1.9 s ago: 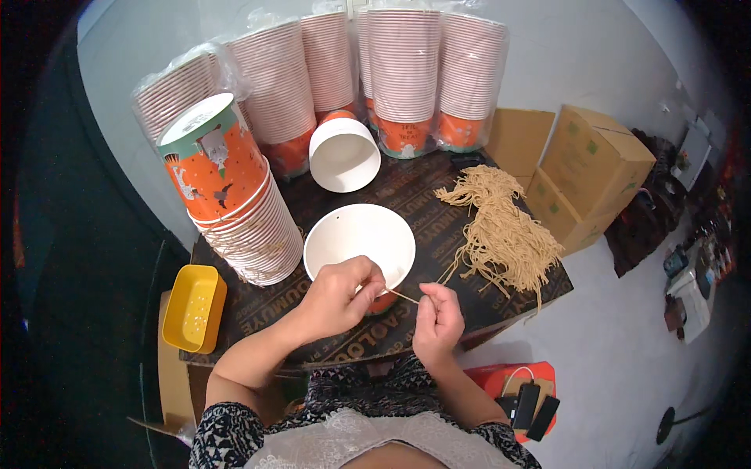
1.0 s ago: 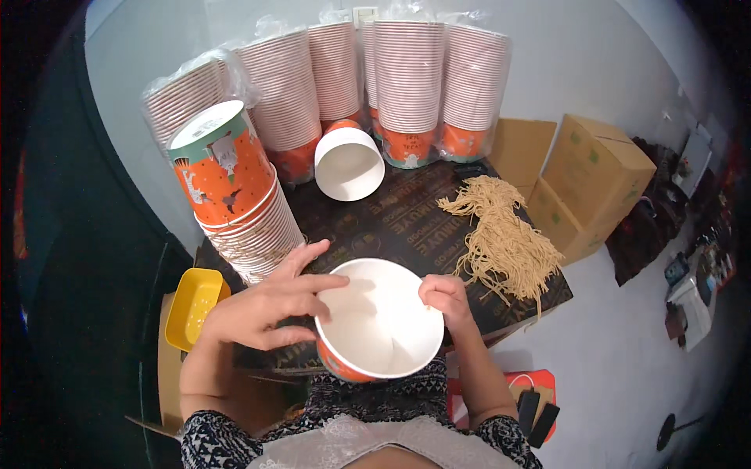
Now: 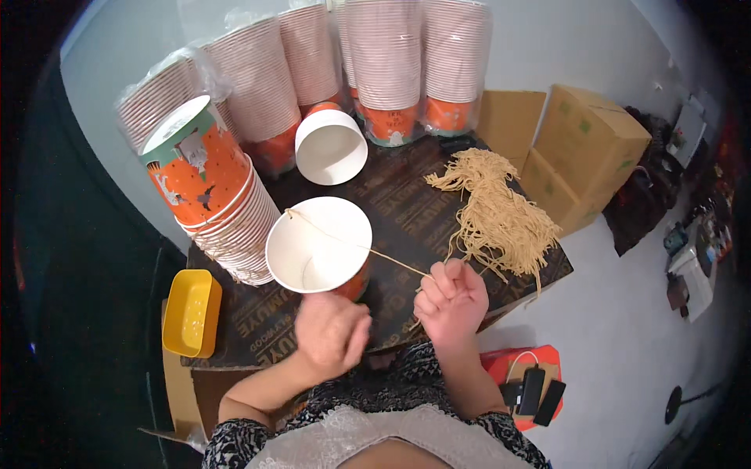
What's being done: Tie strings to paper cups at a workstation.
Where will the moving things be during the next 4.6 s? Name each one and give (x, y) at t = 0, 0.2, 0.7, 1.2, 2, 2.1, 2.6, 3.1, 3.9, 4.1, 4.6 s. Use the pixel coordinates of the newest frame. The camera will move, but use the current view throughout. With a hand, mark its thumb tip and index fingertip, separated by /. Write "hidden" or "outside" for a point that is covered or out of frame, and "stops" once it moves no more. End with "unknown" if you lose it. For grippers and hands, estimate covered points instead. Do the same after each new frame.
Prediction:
tan string: (381, 254) (381, 254) (372, 255) (379, 244) (376, 236) (376, 236) (373, 235) (370, 235) (321, 225) (318, 221) (327, 222)
left hand: (367, 314)/(363, 301) (403, 336)/(395, 323) (374, 333)/(371, 332) (346, 315)/(342, 322) (325, 315)/(326, 323) (313, 305)/(316, 313) (342, 276)/(358, 258) (347, 273)/(337, 279) (369, 272)/(365, 273) (361, 267)/(357, 269) (366, 269)/(363, 270)
right hand: (464, 263)/(455, 280) (452, 263)/(447, 276) (386, 319)/(379, 304) (375, 301)/(380, 300) (364, 287)/(371, 290) (362, 286)/(368, 289) (359, 284)/(365, 284) (365, 286)/(368, 282) (369, 251)/(355, 235) (375, 242)/(366, 222) (376, 272)/(374, 259)

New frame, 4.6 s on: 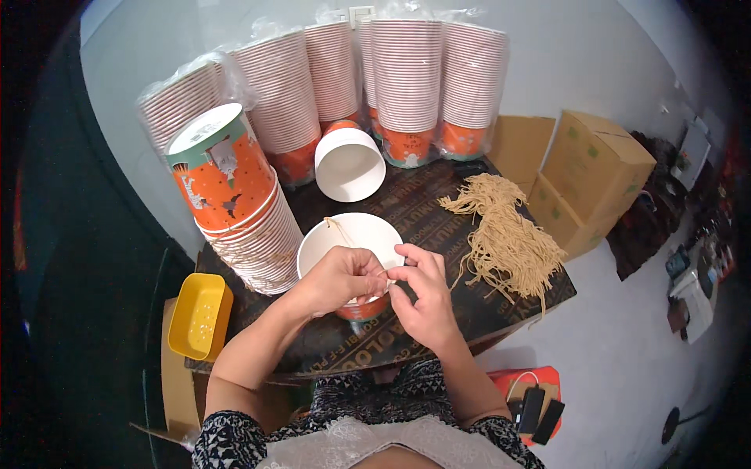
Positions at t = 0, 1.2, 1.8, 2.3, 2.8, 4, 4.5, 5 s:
orange paper cup: (351, 258) (351, 257) (351, 256) (357, 258) (357, 256) (357, 261) (359, 261) (368, 266)
tan string: (349, 238) (350, 239) (350, 240) (365, 263) (364, 249) (374, 258) (378, 257) (414, 267)
left hand: (384, 285)/(381, 286) (376, 286)/(369, 283) (373, 284)/(364, 280) (366, 270)/(358, 271) (374, 291)/(370, 286) (372, 303)/(369, 299) (370, 308)/(373, 302) (355, 308)/(358, 308)
right hand: (393, 288)/(392, 276) (389, 283)/(384, 276) (384, 285)/(387, 281) (386, 309)/(387, 308) (379, 301)/(381, 298) (379, 308)/(381, 301) (381, 306)/(383, 303) (414, 299)/(416, 302)

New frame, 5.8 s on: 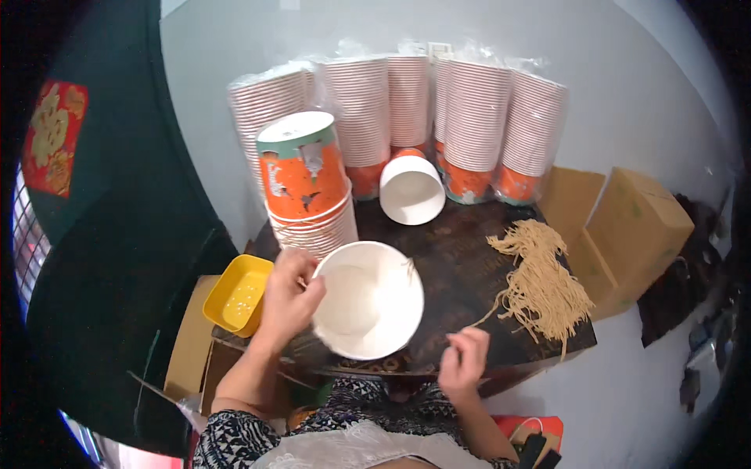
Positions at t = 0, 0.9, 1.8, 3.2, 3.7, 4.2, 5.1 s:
orange paper cup: (366, 300) (271, 111) (290, 151) (303, 162) stops
orange paper cup: (412, 193) (412, 193) (412, 193) (419, 202) (441, 241) (420, 284) (395, 285)
left hand: (318, 279)/(308, 280) (335, 122)/(331, 117) (356, 158)/(352, 126) (406, 185)/(409, 176) (403, 223)/(408, 219) (407, 263)/(412, 255) (399, 289)/(404, 267)
right hand: (451, 347)/(449, 338) (456, 342)/(453, 342) (449, 346)/(448, 343) (446, 347)/(446, 345) (454, 342)/(453, 338) (413, 325)/(418, 326) (420, 323)/(417, 315)

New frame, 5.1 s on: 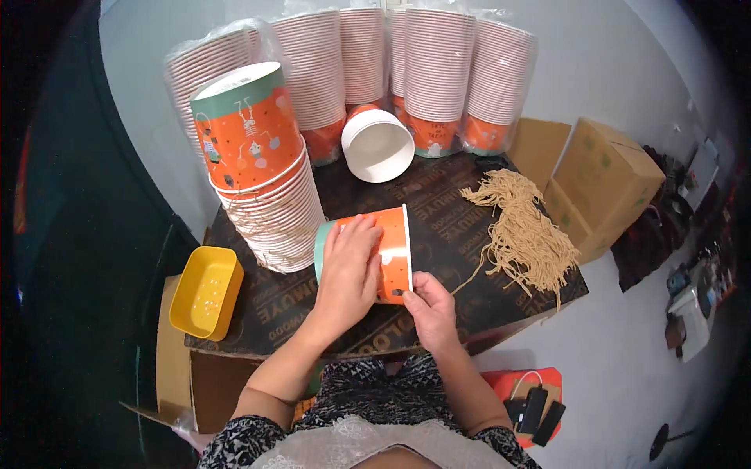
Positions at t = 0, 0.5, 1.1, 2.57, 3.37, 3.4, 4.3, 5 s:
orange paper cup: (368, 254) (358, 255) (370, 255) (352, 254) stops
tan string: (472, 277) (472, 277) (472, 277) (472, 277) (471, 277) (470, 277) (490, 252) (482, 246)
left hand: (375, 259)/(378, 233) (380, 294)/(377, 285) (384, 299)/(379, 292) (173, 285)/(170, 264) (374, 362)/(375, 358) (386, 363)/(385, 359) (477, 260)/(473, 255) (473, 252)/(469, 251)
right hand: (404, 293)/(399, 284) (396, 293)/(393, 284) (388, 303)/(384, 291) (495, 277)/(496, 267) (486, 262)/(486, 261) (485, 262)/(485, 261) (494, 258)/(493, 259) (487, 234)/(493, 244)

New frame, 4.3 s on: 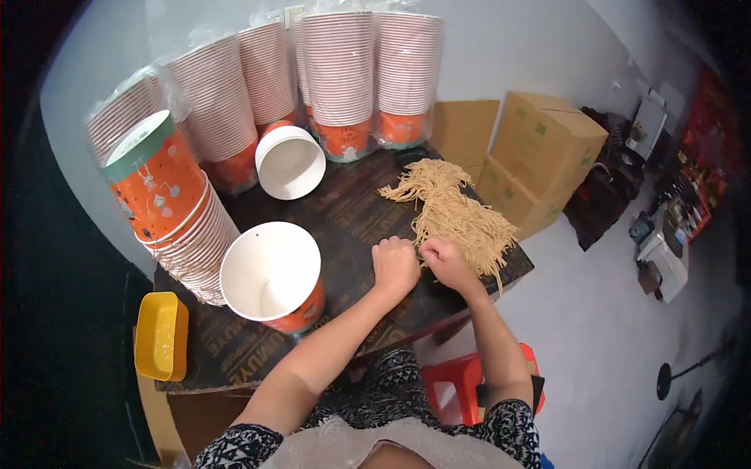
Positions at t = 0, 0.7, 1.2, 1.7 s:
tan string: (418, 246) (410, 242) (408, 246) (417, 262)
left hand: (408, 256)/(403, 252) (401, 249)/(397, 249) (380, 227)/(392, 229) (396, 235)/(403, 239)
right hand: (424, 252)/(424, 253) (414, 228)/(424, 236) (414, 229)/(406, 236) (435, 272)/(425, 285)

